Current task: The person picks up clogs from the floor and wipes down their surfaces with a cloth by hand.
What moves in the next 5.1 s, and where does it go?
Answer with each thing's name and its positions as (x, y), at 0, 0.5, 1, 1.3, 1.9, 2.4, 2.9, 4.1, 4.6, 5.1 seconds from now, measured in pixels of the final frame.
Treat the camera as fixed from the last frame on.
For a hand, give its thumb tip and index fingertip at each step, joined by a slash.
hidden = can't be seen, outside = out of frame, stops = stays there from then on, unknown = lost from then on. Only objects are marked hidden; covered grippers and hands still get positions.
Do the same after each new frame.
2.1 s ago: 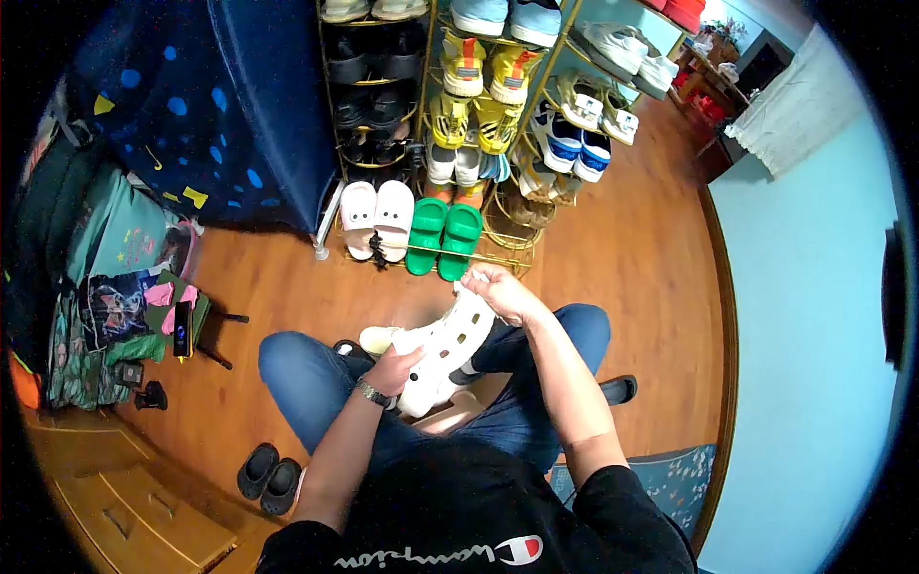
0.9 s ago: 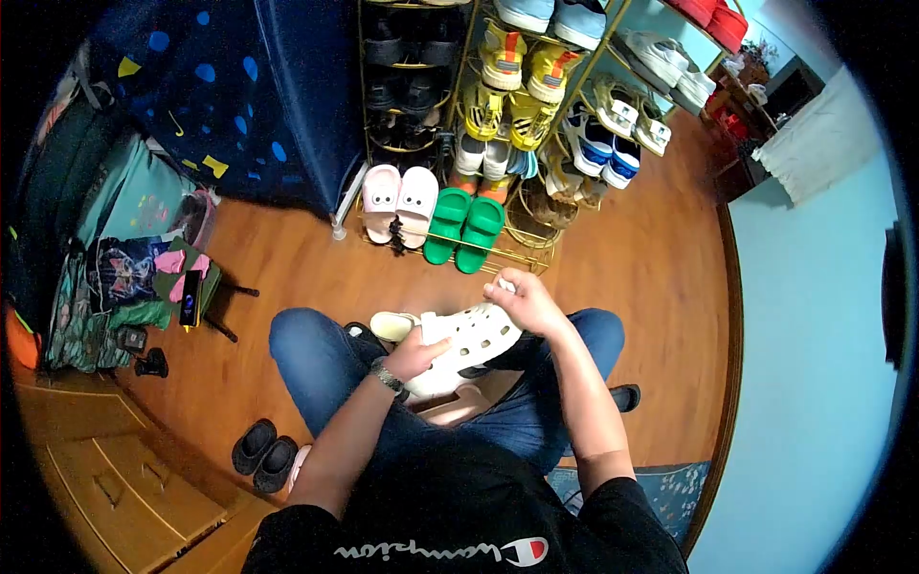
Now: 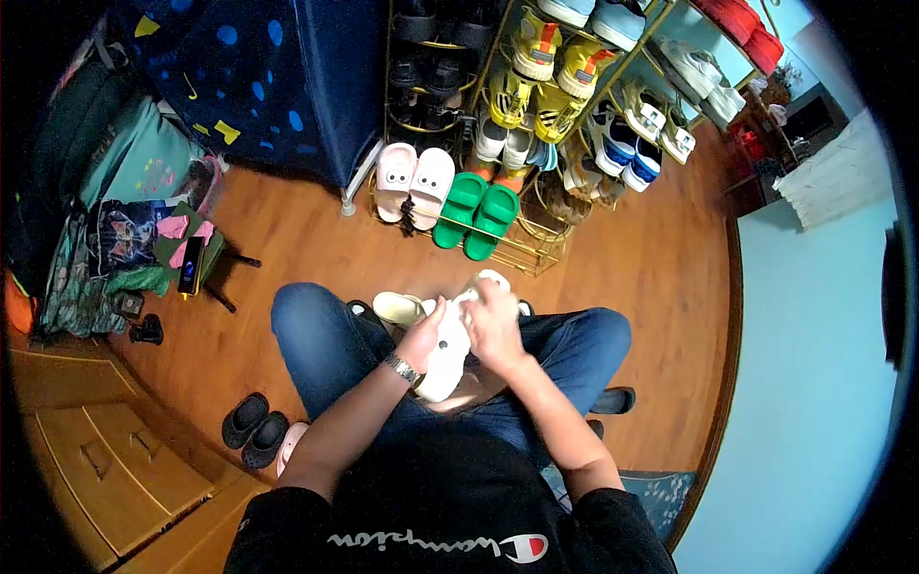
cream clog: (452, 339) (455, 336) (448, 329) (445, 339) (434, 308) (445, 310) (449, 317) (421, 272) (444, 271) (440, 320)
white cloth: (470, 297) (480, 290) (464, 292) (446, 311) (420, 367) (450, 328) hidden (446, 310) (461, 323) (479, 321)
left hand: (440, 300)/(466, 308) (437, 294)/(473, 301) (411, 285)/(464, 290) (405, 290)/(460, 295) (376, 282)/(441, 277) (428, 290)/(455, 287) (427, 289)/(460, 285) (393, 275)/(417, 260) (418, 276)/(445, 268) (434, 287)/(433, 258)
right hand: (465, 322)/(466, 303) (486, 304)/(484, 296) (470, 299)/(477, 287) (449, 314)/(449, 306) (427, 365)/(421, 359) (454, 328)/(450, 323) (464, 309)/(464, 305) (451, 305)/(459, 295) (450, 333)/(468, 308) (458, 334)/(468, 314)

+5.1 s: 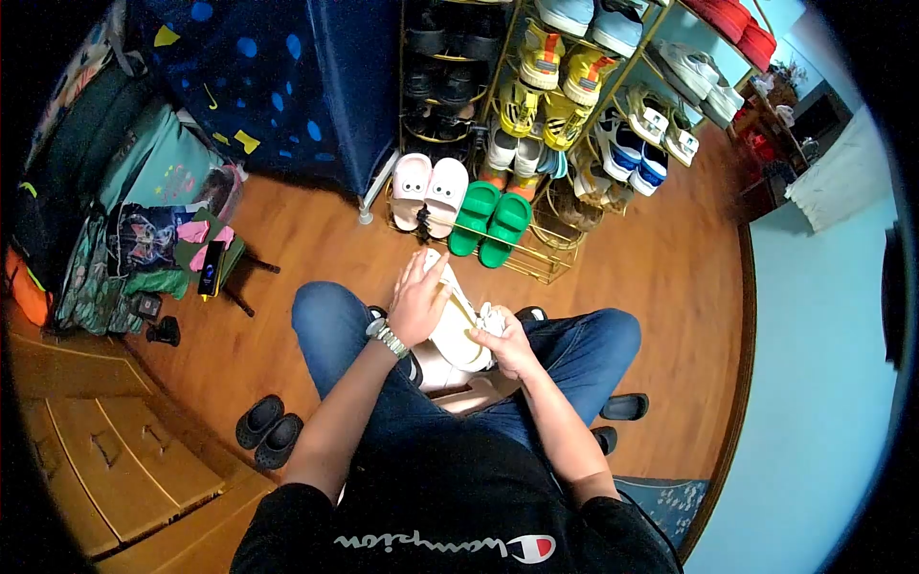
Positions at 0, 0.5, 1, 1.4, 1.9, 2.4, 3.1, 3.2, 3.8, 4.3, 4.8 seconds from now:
cream clog: (454, 319) (443, 293) (448, 300) (442, 299) (422, 290) (425, 278) (417, 279) (421, 278) (420, 279) (433, 284) (421, 276)
white cloth: (491, 320) (492, 320) (497, 307) (489, 296) (472, 304) (479, 306) (490, 309) (487, 309) (469, 310) (487, 298) (486, 295)
left hand: (448, 287)/(446, 259) (471, 332)/(471, 329) (409, 292)/(401, 278) (409, 279)/(445, 270) (384, 272)/(413, 258) (414, 269)/(435, 266) (415, 279)/(426, 275) (407, 271)/(429, 264) (402, 273)/(417, 262) (411, 272)/(430, 260) (416, 280)/(404, 273)
right hand: (471, 333)/(480, 314) (472, 334)/(480, 312) (479, 313)/(481, 299) (481, 298)/(473, 296) (474, 303)/(466, 299) (440, 325)/(438, 318) (430, 315)/(435, 306) (447, 308)/(451, 304) (476, 299)/(477, 300) (493, 292)/(484, 286) (455, 309)/(450, 287)

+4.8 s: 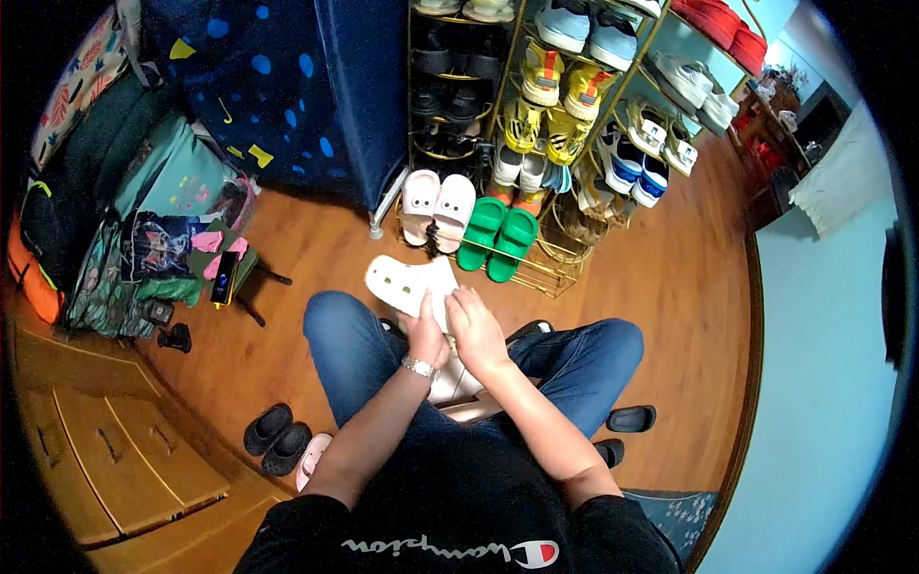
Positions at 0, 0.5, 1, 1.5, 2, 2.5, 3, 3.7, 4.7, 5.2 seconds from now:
cream clog: (428, 287) (456, 297) (436, 301) (432, 315) (437, 318) (445, 314) (438, 309) (437, 308) (439, 320) (434, 320)
left hand: (424, 290)/(412, 285) (415, 288)/(452, 278) (418, 296)/(448, 287) (433, 299)/(457, 294) (434, 306)/(456, 299) (431, 310)/(452, 302) (424, 305)/(448, 297) (416, 298)/(448, 292) (431, 302)/(456, 302) (424, 296)/(452, 296)
right hand: (460, 318)/(455, 296) (499, 287)/(489, 285) (460, 350)/(445, 332) (467, 339)/(471, 338) (468, 329)/(472, 329) (448, 312)/(448, 300) (446, 319)/(437, 303) (448, 345)/(439, 328) (446, 332)/(446, 324) (463, 350)/(461, 347)

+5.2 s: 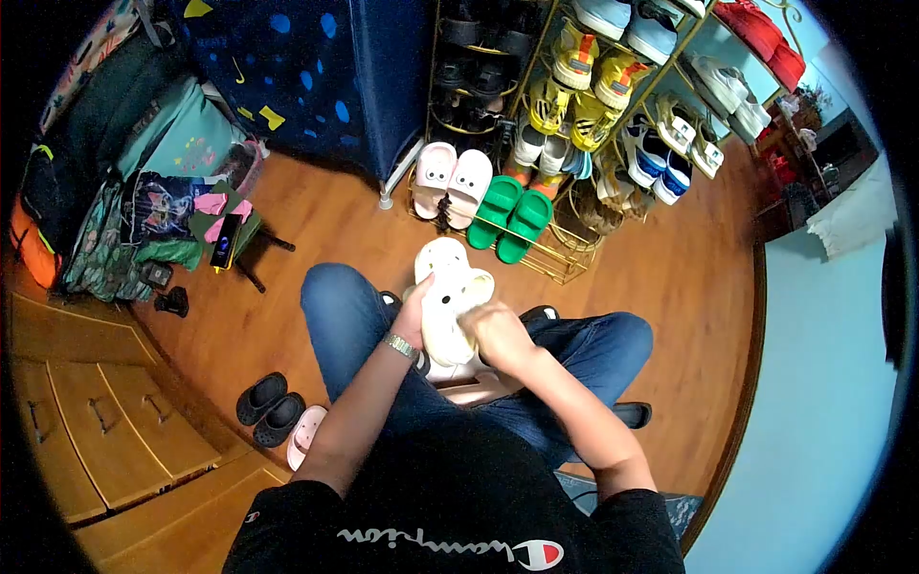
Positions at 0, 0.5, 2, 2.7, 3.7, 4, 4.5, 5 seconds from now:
cream clog: (449, 300) (456, 301) (391, 243) (374, 238) (360, 240) stops
cream clog: (413, 297) (413, 297) (413, 297) (413, 297) (487, 256) (425, 250) (342, 234) (362, 217)
white cloth: hidden (469, 353) (567, 219) (567, 218) (563, 220) (502, 227) (477, 189) (489, 188)
left hand: (435, 272)/(464, 274) (441, 278)/(469, 279) (387, 246)/(377, 236) (366, 260)/(348, 241) (471, 262)/(475, 263) (439, 272)/(439, 243) (426, 237)/(433, 221) (466, 214)/(480, 210)
right hand: (472, 332)/(470, 328) (480, 349)/(479, 348) (589, 208)/(581, 197) (590, 211)/(584, 196) (582, 209)/(573, 196) (499, 250)/(502, 229) (489, 194)/(486, 177) (496, 199)/(499, 176)

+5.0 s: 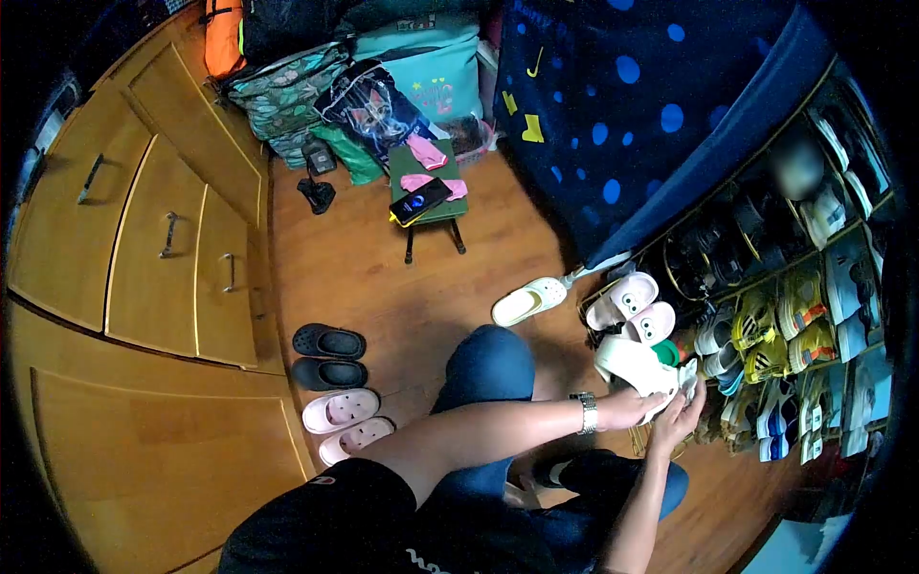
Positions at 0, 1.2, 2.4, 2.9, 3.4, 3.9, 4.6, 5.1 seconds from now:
cream clog: (635, 367) (704, 328) (693, 319) (696, 321) (705, 316) (704, 316) (706, 324) (671, 364)
white cloth: (686, 379) (721, 320) (705, 323) (683, 338) (727, 343) (688, 337) (720, 326) (687, 316)
left hand: (666, 396)/(671, 394) (677, 357)/(688, 336) (676, 351)/(683, 344) (674, 350)/(682, 334) (685, 326)/(692, 313) (664, 286)/(691, 303) (679, 340)/(685, 327) (639, 397)/(650, 382)
right hand: (684, 392)/(700, 375) (721, 334)/(727, 320) (703, 339)/(708, 328) (686, 341)/(691, 334) (706, 331)/(709, 326) (690, 335)/(696, 332) (721, 332)/(722, 334) (691, 328)/(695, 325)

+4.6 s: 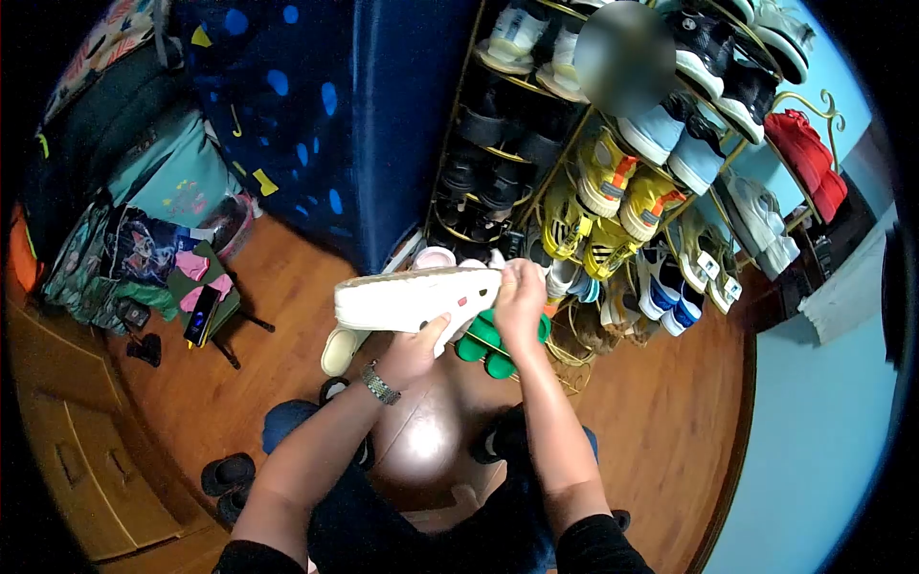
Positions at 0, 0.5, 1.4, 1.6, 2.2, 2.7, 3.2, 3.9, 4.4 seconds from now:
cream clog: (422, 301) (442, 354) (427, 359) (427, 359) (429, 365) (432, 360) (442, 354) (425, 319) (392, 312)
white cloth: (500, 264) (428, 290) (463, 298) (463, 288) (461, 325) (475, 308) (501, 302) (459, 314) (456, 316)
left hand: (446, 315)/(450, 295) (458, 385)/(466, 361) (444, 346)/(443, 324) (445, 344)/(450, 322) (447, 350)/(452, 327) (444, 350)/(450, 325) (441, 365)/(451, 336) (445, 345)/(430, 313) (440, 333)/(430, 314)
right hand: (505, 269)/(509, 269) (442, 299)/(443, 295) (466, 289)/(467, 283) (465, 299)/(467, 293) (464, 311)/(460, 307) (485, 291)/(484, 286) (501, 279)/(497, 281) (468, 303)/(472, 297) (437, 332)/(427, 319)

